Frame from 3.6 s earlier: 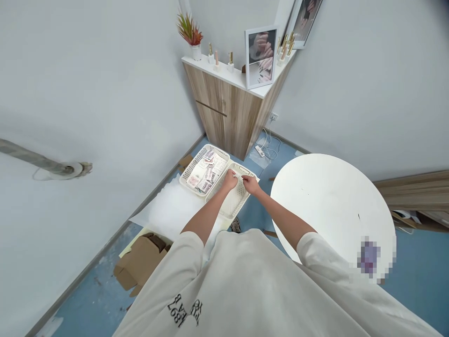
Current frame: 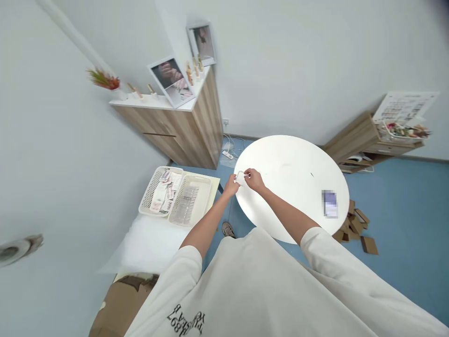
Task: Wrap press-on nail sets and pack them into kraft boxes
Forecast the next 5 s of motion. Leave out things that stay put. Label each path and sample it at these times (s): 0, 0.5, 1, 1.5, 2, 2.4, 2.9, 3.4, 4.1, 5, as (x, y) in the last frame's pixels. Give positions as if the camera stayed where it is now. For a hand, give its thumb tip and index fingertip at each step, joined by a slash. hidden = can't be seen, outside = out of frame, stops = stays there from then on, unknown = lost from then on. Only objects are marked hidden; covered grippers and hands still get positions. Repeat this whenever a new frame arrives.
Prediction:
small clear plastic case: (241, 178) (283, 195) (289, 198) (288, 199) (289, 197) (287, 199) (287, 198) (286, 198) (284, 200) (288, 198)
right hand: (247, 177)/(244, 174) (289, 196)/(286, 192) (299, 204)/(296, 198) (295, 206)/(292, 201) (297, 198)/(293, 196) (295, 199)/(291, 198) (295, 199)/(289, 200) (296, 202)/(290, 200) (293, 205)/(290, 201) (290, 198)/(284, 194)

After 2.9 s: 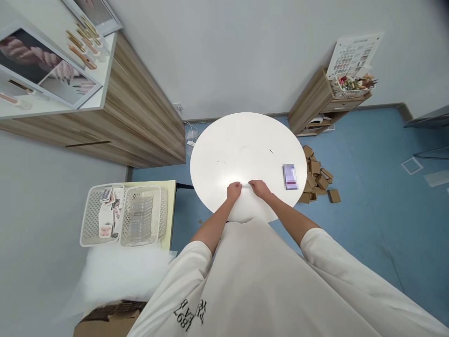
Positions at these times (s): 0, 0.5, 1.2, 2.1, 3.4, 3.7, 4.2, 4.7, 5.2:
card of purple press-on nails: hidden hidden hidden hidden (96, 200) (96, 200) (96, 200) (99, 202) (81, 203)
left hand: (241, 185)/(242, 183) (241, 186)/(241, 183) (238, 197)/(237, 188) (227, 193)/(227, 186) (109, 221)/(109, 215) (105, 214)/(104, 210) (101, 202)/(98, 198) (107, 205)/(104, 200) (99, 203)/(89, 201)
right hand: (252, 185)/(248, 186) (254, 187)/(250, 186) (253, 190)/(251, 186) (246, 185)/(241, 182) (122, 217)/(119, 219) (118, 212)/(115, 213) (117, 207)/(113, 208) (113, 206)/(109, 208) (113, 204)/(109, 205)

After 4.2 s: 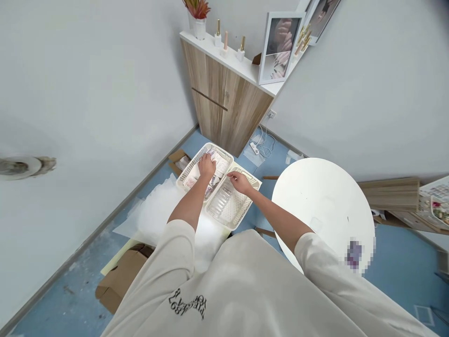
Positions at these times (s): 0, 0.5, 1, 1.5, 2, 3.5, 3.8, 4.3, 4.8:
card of purple press-on nails: (213, 156) (213, 161) (216, 157) (263, 176) (330, 224) (348, 250) (353, 248) stops
left hand: (213, 161)/(212, 156) (214, 166)/(213, 160) (217, 163)/(214, 156) (257, 180)/(257, 170) (311, 220)/(315, 211) (313, 233)/(313, 226) (316, 230)/(316, 221) (320, 228)/(317, 217) (322, 231)/(320, 220)
right hand: (232, 179)/(227, 176) (231, 176)/(225, 175) (233, 175)/(228, 173) (267, 180)/(264, 177) (318, 219)/(316, 213) (329, 241)/(325, 235) (328, 236)/(325, 228) (330, 233)/(328, 225) (330, 236)/(330, 226)

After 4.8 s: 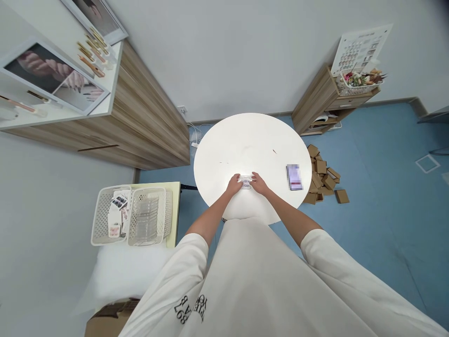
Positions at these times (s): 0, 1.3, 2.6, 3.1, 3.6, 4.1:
small clear plastic case: (246, 182) (245, 183) (223, 181) stops
card of purple press-on nails: (246, 184) (245, 183) (223, 181) stops
left hand: (242, 184)/(240, 175) (240, 204)/(245, 191) (215, 207)/(218, 195) (229, 232)/(229, 220) (212, 257)/(211, 243) (170, 282)/(171, 270)
right hand: (251, 183)/(252, 173) (252, 201)/(248, 189) (233, 206)/(230, 193) (247, 226)/(242, 215) (233, 246)/(228, 235) (192, 270)/(190, 258)

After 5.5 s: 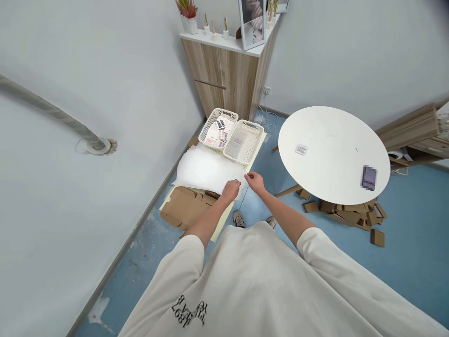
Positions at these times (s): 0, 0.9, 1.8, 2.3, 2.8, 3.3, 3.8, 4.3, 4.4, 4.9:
small clear plastic case: (301, 150) (301, 150) (301, 150) (301, 150) (301, 150) (301, 150) (303, 149) (311, 149) (318, 151) (329, 160)
card of purple press-on nails: (301, 150) (301, 150) (301, 150) (301, 150) (301, 150) (301, 150) (303, 149) (311, 149) (318, 151) (329, 160)
bubble wrap sheet: (210, 172) (227, 173) (296, 161) (311, 166) stops
left hand: (237, 187)/(241, 187) (245, 181)/(248, 175) (305, 171)/(306, 165) (324, 176)/(323, 170) (320, 176)/(320, 172) (313, 166)/(316, 161) (303, 150)/(307, 146) (310, 150)/(314, 146) (317, 152)/(321, 148) (327, 162)/(331, 159)
right hand: (246, 176)/(247, 175) (266, 164)/(264, 163) (334, 166)/(332, 160) (345, 172)/(349, 169) (339, 177)/(335, 172) (326, 176)/(324, 172) (330, 174)/(327, 171) (334, 176)/(329, 172) stops

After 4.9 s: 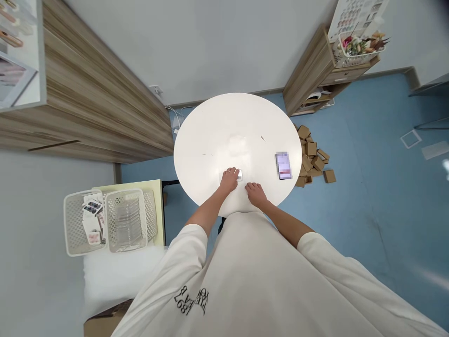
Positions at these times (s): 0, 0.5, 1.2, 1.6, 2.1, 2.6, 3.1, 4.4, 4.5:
small clear plastic case: (238, 175) (237, 175) (237, 174) (235, 174) (241, 173) (237, 186) (235, 177) hidden hidden
bubble wrap sheet: (238, 167) (237, 167) (238, 165) (236, 166) (239, 165) (236, 173) (237, 169) (235, 176) (232, 172)
left hand: (235, 181)/(239, 173) (231, 188)/(232, 179) (232, 178)/(234, 177) (234, 186)/(240, 181) (232, 181)/(238, 174) (234, 193)/(236, 184) (231, 180)/(234, 177) (231, 190)/(237, 178) (231, 193)/(237, 181)
right hand: (250, 194)/(245, 190) (249, 191)/(246, 190) (246, 180)/(246, 178) (246, 174)/(246, 175) (250, 178)/(246, 172) (244, 191)/(238, 188) (240, 178)/(237, 177) (245, 176)/(249, 174) (245, 177)/(248, 176)

